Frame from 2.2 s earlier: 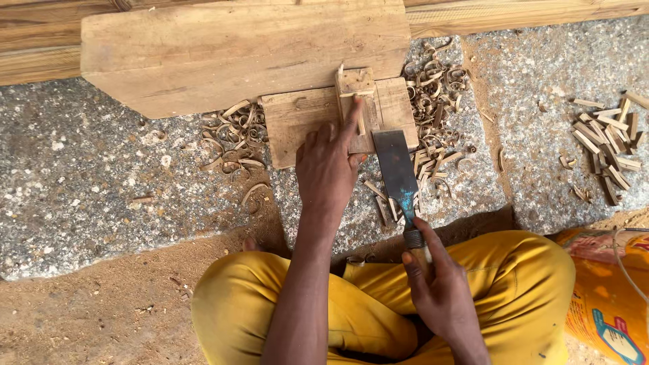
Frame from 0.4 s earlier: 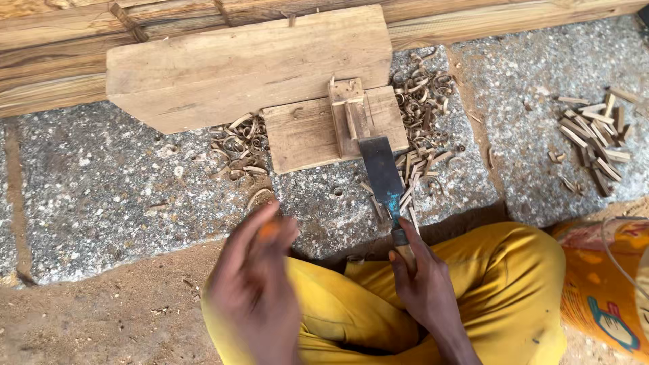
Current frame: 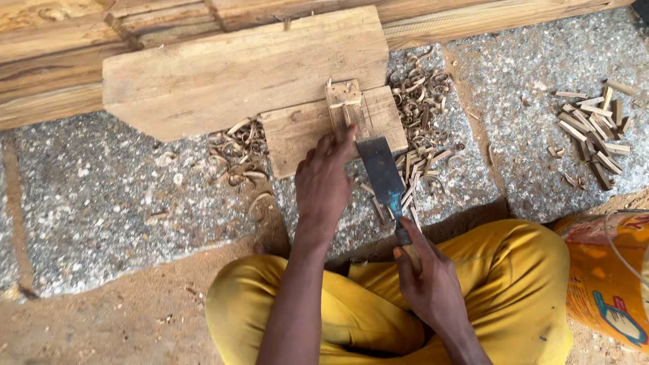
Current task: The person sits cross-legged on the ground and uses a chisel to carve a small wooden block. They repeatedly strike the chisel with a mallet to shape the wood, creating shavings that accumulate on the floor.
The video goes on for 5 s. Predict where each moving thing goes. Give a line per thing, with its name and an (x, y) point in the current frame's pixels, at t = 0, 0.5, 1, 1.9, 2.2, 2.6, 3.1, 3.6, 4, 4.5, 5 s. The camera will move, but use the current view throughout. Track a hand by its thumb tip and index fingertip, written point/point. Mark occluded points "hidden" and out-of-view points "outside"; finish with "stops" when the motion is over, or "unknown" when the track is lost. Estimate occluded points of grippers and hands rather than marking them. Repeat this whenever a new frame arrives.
wide chisel with wooden handle: (392, 205) (383, 208) (381, 206) (379, 205) (379, 205) (378, 206) (378, 205) (379, 205) (386, 200) stops
left hand: (345, 175)/(348, 122) (342, 175)/(345, 131) (339, 167)/(343, 133) (338, 166)/(343, 131) (339, 165)/(344, 130) (340, 165)/(344, 131) (339, 164)/(343, 131) (339, 164)/(344, 129) (337, 164)/(341, 129) (333, 163)/(339, 128) (332, 156)/(336, 123)
right hand: (398, 253)/(405, 218) (388, 258)/(397, 224) (384, 258)/(393, 223) (382, 257)/(391, 224) (383, 257)/(390, 224) (383, 258)/(391, 226) (383, 257)/(390, 224) (383, 256)/(391, 224) (398, 247)/(402, 219) (401, 242)/(404, 217) (398, 246)/(398, 213)

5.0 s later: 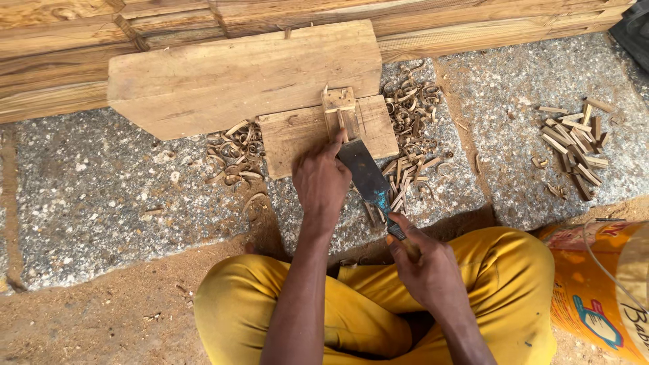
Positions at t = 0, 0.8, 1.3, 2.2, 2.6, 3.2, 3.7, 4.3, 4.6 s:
wide chisel with wooden handle: (381, 200) (360, 181) (353, 151) (351, 168) (379, 178) (374, 212) (368, 206) (361, 200) (360, 198)
left hand: (330, 161)/(335, 130) (408, 182)/(423, 174) (405, 142)/(412, 146) (330, 155)/(322, 128) (340, 164)/(319, 115) (333, 165)/(339, 122) (333, 166)/(339, 124) (327, 168)/(336, 121) (312, 190)/(341, 145)
right hand: (393, 247)/(393, 215) (369, 242)/(379, 213) (353, 220)/(357, 207) (351, 207)/(357, 177) (377, 232)/(388, 190) (376, 260)/(386, 225) (370, 256)/(379, 222) (365, 251)/(368, 214) (361, 245)/(367, 210)

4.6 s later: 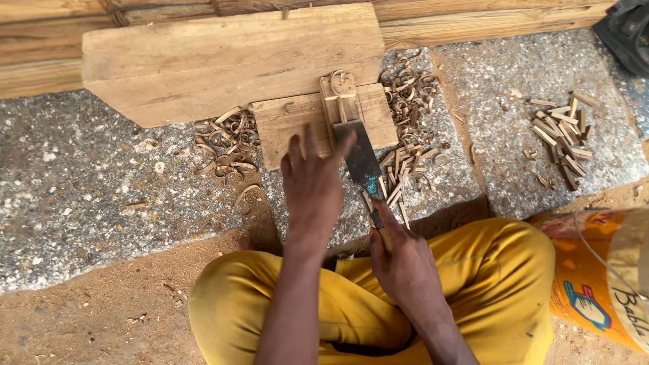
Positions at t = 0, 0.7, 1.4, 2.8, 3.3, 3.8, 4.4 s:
wide chisel with wooden handle: (371, 186) (358, 159) (397, 187) (388, 192) stops
left hand: (318, 179)/(348, 131) (313, 171)/(316, 106) (316, 117)/(331, 78) (261, 115)/(244, 98) (344, 134)/(357, 119) (347, 137)/(348, 120) (343, 134)/(348, 121)
right hand: (373, 234)/(378, 198) (360, 205)/(363, 170) (399, 238)/(406, 207) (389, 237)/(393, 209) (390, 237)/(394, 208) stops

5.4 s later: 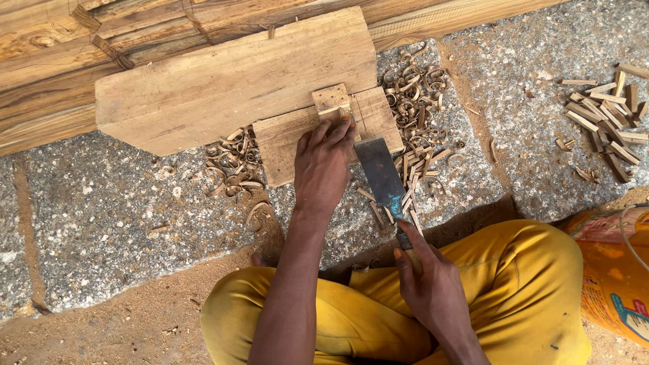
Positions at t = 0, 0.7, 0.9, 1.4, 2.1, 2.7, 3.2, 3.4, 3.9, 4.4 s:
wide chisel with wooden handle: (393, 204) (390, 207) (387, 204) (381, 200) (364, 170) (396, 205) (382, 204) (377, 198) (361, 180) (392, 200)
small thin wooden stick: (345, 119) (345, 120) (343, 119) (344, 124) (344, 124) (344, 124) (342, 123) (341, 121) (334, 116) (335, 131)
left hand: (336, 155)/(351, 130) (332, 153)/(352, 126) (334, 156)/(351, 124) (340, 166)/(357, 140) (345, 171)/(349, 137) (331, 163)/(341, 123) (335, 158)/(341, 124) (336, 168)/(341, 125) (324, 177)/(344, 142) (333, 160)/(338, 125)
right hand: (398, 256)/(403, 222) (395, 258)/(400, 225) (392, 256)/(398, 223) (386, 250)/(389, 212) (369, 218)/(372, 183) (399, 255)/(408, 220) (388, 257)/(393, 217) (383, 250)/(386, 214) (359, 225)/(364, 191) (390, 244)/(401, 214)

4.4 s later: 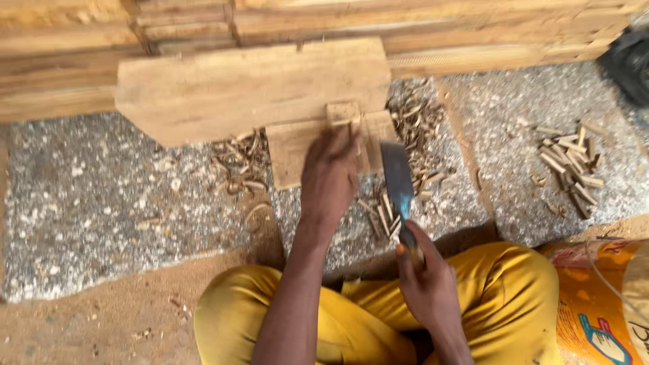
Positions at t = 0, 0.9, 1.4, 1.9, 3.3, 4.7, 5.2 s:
wide chisel with wooden handle: (404, 206) (400, 211) (402, 212) (405, 212) (385, 215) (376, 203) (373, 184)
left hand: (349, 164)/(359, 132) (350, 153)/(367, 138) (351, 155)/(359, 140) (356, 154)/(359, 142) (352, 170)/(360, 146) (427, 193)/(442, 197) (395, 160)/(414, 148)
right hand: (399, 247)/(410, 220) (400, 258)/(407, 229) (402, 257)/(410, 228) (404, 258)/(411, 228) (388, 266)/(394, 228) (380, 248)/(386, 219) (375, 222)/(379, 191)

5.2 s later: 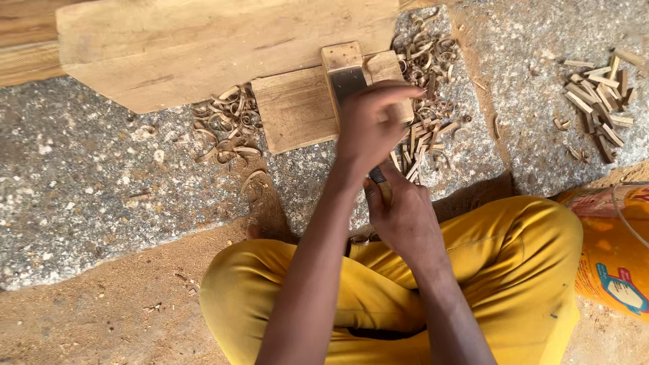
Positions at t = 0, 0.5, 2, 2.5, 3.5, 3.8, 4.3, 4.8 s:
wide chisel with wooden handle: (367, 142) (396, 157) (388, 173) (366, 137) (398, 172) (394, 170) (381, 154) (365, 132)
left hand: (392, 111)/(413, 95) (346, 134)/(334, 69) (377, 179)/(379, 134) (347, 134)/(357, 97) (326, 123)/(351, 80) (326, 122)/(351, 81) (359, 148)/(365, 107) (323, 137)/(339, 75)
right hand: (372, 186)/(374, 150) (397, 216)/(411, 171) (388, 228)/(396, 189) (368, 185)/(373, 144) (399, 224)/(406, 188) (394, 222)/(402, 185) (382, 206)/(388, 168) (364, 181)/(370, 143)

